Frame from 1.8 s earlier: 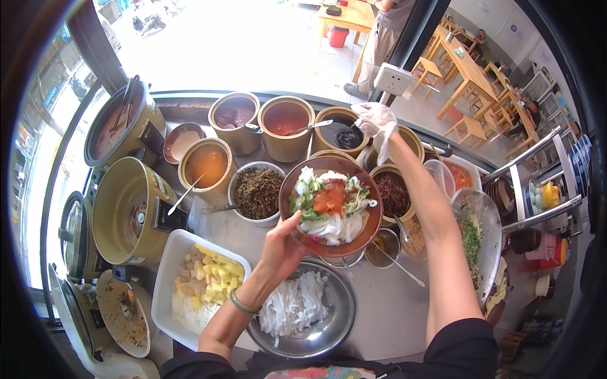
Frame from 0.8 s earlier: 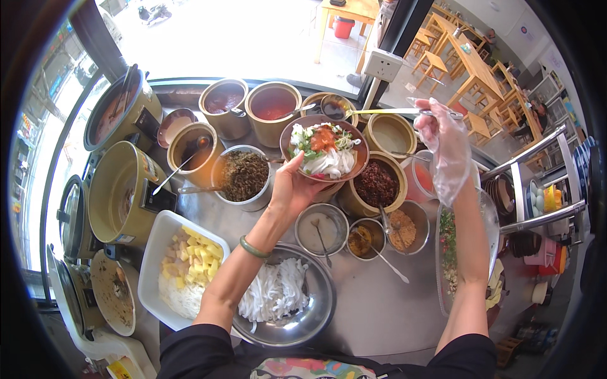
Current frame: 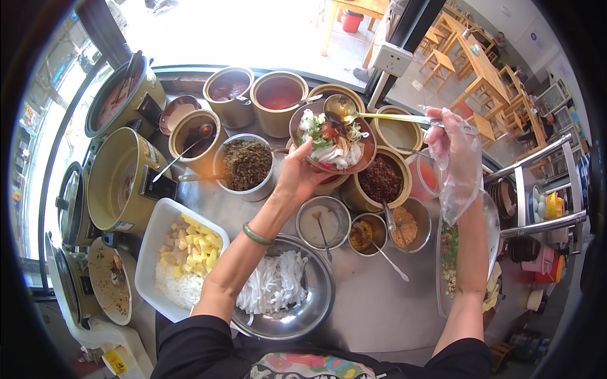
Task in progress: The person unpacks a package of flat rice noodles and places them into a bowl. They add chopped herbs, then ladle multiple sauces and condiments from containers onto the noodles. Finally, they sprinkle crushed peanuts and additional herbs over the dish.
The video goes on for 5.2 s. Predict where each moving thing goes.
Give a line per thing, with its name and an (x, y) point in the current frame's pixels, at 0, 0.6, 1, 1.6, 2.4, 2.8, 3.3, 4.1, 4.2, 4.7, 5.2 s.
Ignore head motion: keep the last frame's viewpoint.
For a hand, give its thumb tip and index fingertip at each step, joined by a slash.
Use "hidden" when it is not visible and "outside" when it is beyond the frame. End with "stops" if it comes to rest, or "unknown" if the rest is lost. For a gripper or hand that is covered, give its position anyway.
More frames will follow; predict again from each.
brown bowl of noodles: (333, 138) (328, 142) (322, 163) (343, 193) (376, 156) (390, 148) (390, 184) (413, 238) (411, 233) (417, 216) (428, 201)
dark soy sauce ladle: (389, 117) (385, 112) (383, 112) (374, 115) stops
black-tipped clear seasoning ladle: (433, 137) (433, 137) (433, 137) (433, 137) (433, 137) (452, 140) (433, 144) stops
steel pink brine ladle: hidden hidden hidden hidden (465, 203) (465, 203) (455, 191) (442, 178) (444, 183) (471, 187) (491, 197)
left hand: (309, 138)/(326, 134) (303, 136)/(318, 133) (282, 162)/(301, 155) (301, 183)/(320, 175) (356, 151)/(368, 150) (371, 145)/(381, 143) (355, 176)/(372, 170) (393, 236)/(395, 227) (391, 231)/(397, 224) (401, 216)/(405, 208) (410, 202)/(419, 197)
right hand: (449, 112)/(432, 113) (439, 109)/(425, 108) (422, 110)/(410, 109) (388, 130)/(389, 114) (446, 130)/(434, 138) (485, 142)/(468, 147) (431, 132)/(421, 137) (442, 163)/(434, 175) (438, 179)/(438, 184) (484, 182)/(473, 185) (515, 204)/(503, 205)

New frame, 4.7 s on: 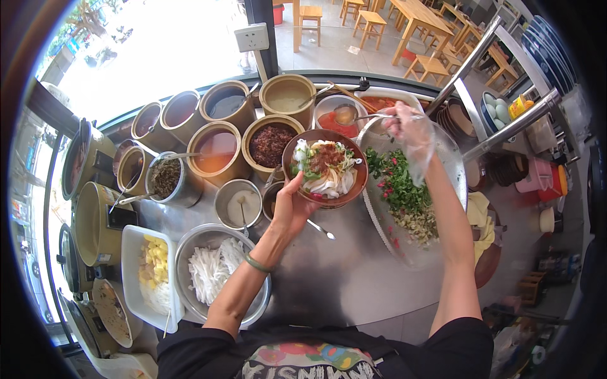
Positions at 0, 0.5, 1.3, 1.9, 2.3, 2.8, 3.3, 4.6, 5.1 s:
brown bowl of noodles: (325, 168) (330, 149) (279, 240) (264, 247) (275, 233) (298, 215) (272, 249) (275, 244) (231, 272)
steel pink brine ladle: (377, 116) (392, 113) (353, 137) stops
metal peanut spoon: (326, 193) (326, 193) (326, 193) (329, 193) (331, 193) (332, 204) (330, 202) (322, 191) (322, 191)
long thin yellow paste spoon: (316, 226) (316, 226) (316, 226) (316, 226) (316, 226) (316, 226) (316, 226) (312, 216) (301, 227)
left hand: (301, 173)/(312, 165) (305, 157)/(322, 149) (241, 251)/(259, 236) (232, 260)/(247, 245) (244, 242)/(260, 230) (268, 221)/(284, 212) (238, 256)/(253, 245) (243, 250)/(258, 241) (200, 277)/(214, 265)
right hand: (398, 104)/(387, 113) (436, 109)/(421, 118) (349, 189)/(348, 181) (339, 177)/(341, 180) (333, 193)/(335, 191) (356, 218)/(352, 207) (341, 199)/(345, 191) (362, 240)/(355, 231) (276, 211)/(282, 200)

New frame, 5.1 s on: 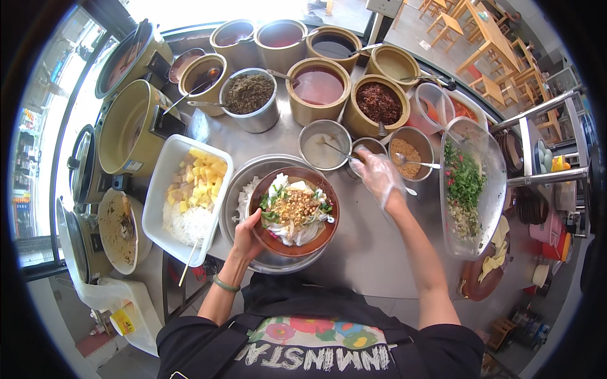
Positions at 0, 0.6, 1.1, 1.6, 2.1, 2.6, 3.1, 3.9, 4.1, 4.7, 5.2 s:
brown bowl of noodles: (294, 211) (295, 190) (308, 182) (304, 182) (299, 177) (318, 165) (322, 160) (327, 153) (330, 149) (346, 136) (357, 123)
small white seasoning spoon: (342, 153) (346, 151) (350, 155) (356, 151) (343, 161) stops
long chili paste spoon: (381, 127) (381, 127) (381, 127) (381, 127) (385, 115) (388, 122) (382, 121) (385, 120) (396, 122) (418, 112) (404, 144)
left hand: (258, 209)/(275, 200) (262, 184)/(279, 180) (275, 174)/(291, 172) (271, 174)/(286, 171) (258, 171)/(276, 165) (279, 158)/(297, 154) unknown
right hand: (359, 164)/(364, 156) (371, 160)/(368, 157) (389, 172)/(383, 167) (385, 165)/(380, 161) (388, 113)/(388, 114) (387, 140)/(387, 143) (378, 150)/(375, 145) (385, 162)/(383, 157) (391, 155)/(390, 154) (450, 141)/(440, 138) (409, 195)/(405, 195)

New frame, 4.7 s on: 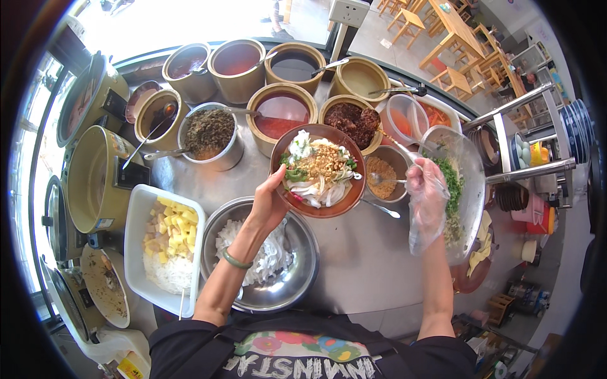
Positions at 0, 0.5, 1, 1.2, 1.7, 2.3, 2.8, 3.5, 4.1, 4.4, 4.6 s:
brown bowl of noodles: (318, 171) (328, 155) (314, 163) (277, 186) (250, 196) (242, 193) (248, 187) (255, 187) stops
long chili paste spoon: (396, 143) (384, 186) (387, 145) (364, 167) (347, 173) stops
chili oil ladle: (244, 111) (244, 111) (244, 111) (244, 111) (246, 111) (298, 110) (309, 100) (304, 142) (316, 139) (306, 158) (319, 136)
left hand: (281, 165)/(301, 161) (289, 155)/(310, 149) (276, 167)/(296, 159) (236, 192)/(256, 179) (212, 207)/(230, 192) (204, 205)/(221, 191) (210, 199)/(227, 185) (217, 196)/(233, 184) (216, 194)/(232, 183) (217, 193)/(233, 182) (219, 189)/(237, 179)
right hand: (428, 162)/(418, 160) (391, 231)/(386, 232) (417, 170)/(406, 165) (372, 177)/(363, 161) (240, 110)/(248, 104) (301, 108)/(298, 112) (312, 90)/(308, 92) (326, 164)/(306, 154) (334, 149)/(322, 146) (328, 173)/(308, 165) (341, 136)/(328, 134)

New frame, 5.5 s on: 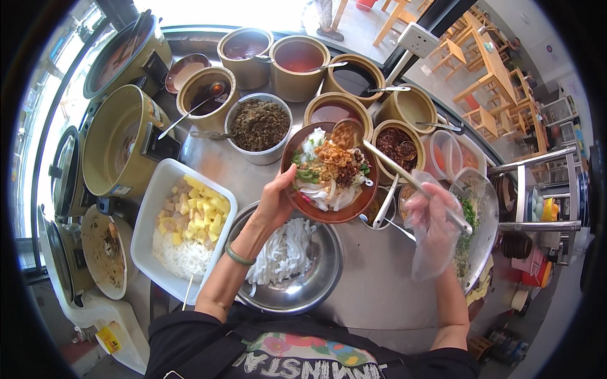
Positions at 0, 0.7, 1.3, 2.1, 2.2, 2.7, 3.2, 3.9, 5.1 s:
brown bowl of noodles: (329, 172) (323, 174) (353, 246) (470, 284) (471, 281) (475, 263) (475, 263) (475, 248) outside
chili oil ladle: (398, 171) (392, 148) (392, 142) stops
handful of chopped herbs: hidden hidden (478, 250) (464, 240) (471, 241) (504, 261) (463, 257) (469, 252) hidden
pinch of pale shredded vegetables: hidden hidden (474, 210) (474, 210) (474, 210) (474, 210) (474, 210) (450, 220) hidden
left hand: (291, 164)/(309, 160) (277, 170)/(296, 162) (232, 213)/(249, 191) (402, 259)/(406, 242) (415, 258)/(418, 245) (446, 251)/(449, 243) (434, 248)/(435, 239) (445, 238)/(447, 231) outside
right hand: (435, 198)/(421, 186) (437, 171)/(425, 161) (433, 176)/(423, 170) (458, 237)/(461, 228) (460, 242)/(461, 232) (491, 255)/(495, 250) (478, 223)/(476, 220) (497, 235)/(498, 222) (456, 271)/(459, 260)

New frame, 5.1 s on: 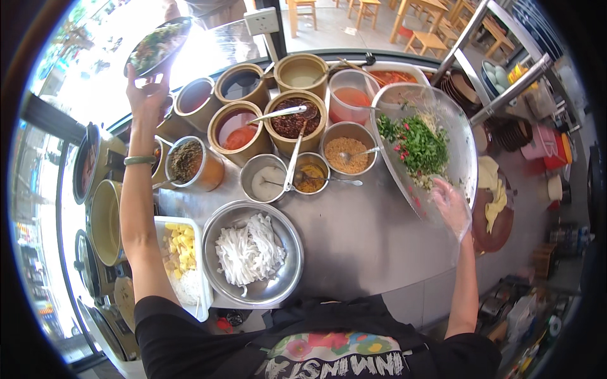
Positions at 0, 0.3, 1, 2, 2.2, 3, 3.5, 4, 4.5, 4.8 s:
brown bowl of noodles: (157, 47) (160, 37) (161, 20) hidden hidden outside hidden hidden hidden hidden
left hand: (133, 64)/(149, 65) (134, 54)/(153, 55) (146, 26)/(161, 30) (110, 121)/(134, 99) (110, 133)/(134, 109) (426, 263)/(427, 248) (481, 268)/(477, 266) (505, 230)/(502, 231) (507, 240)/(502, 245) (490, 277)/(485, 275)
right hand: (436, 193)/(436, 180) (411, 187)/(410, 182) (346, 157)/(348, 160) (346, 154)/(349, 154) (383, 144)/(385, 145) (439, 237)/(446, 209) (474, 266)/(476, 245) (509, 235)/(496, 231) (533, 236)/(522, 229) (526, 260)/(520, 257)

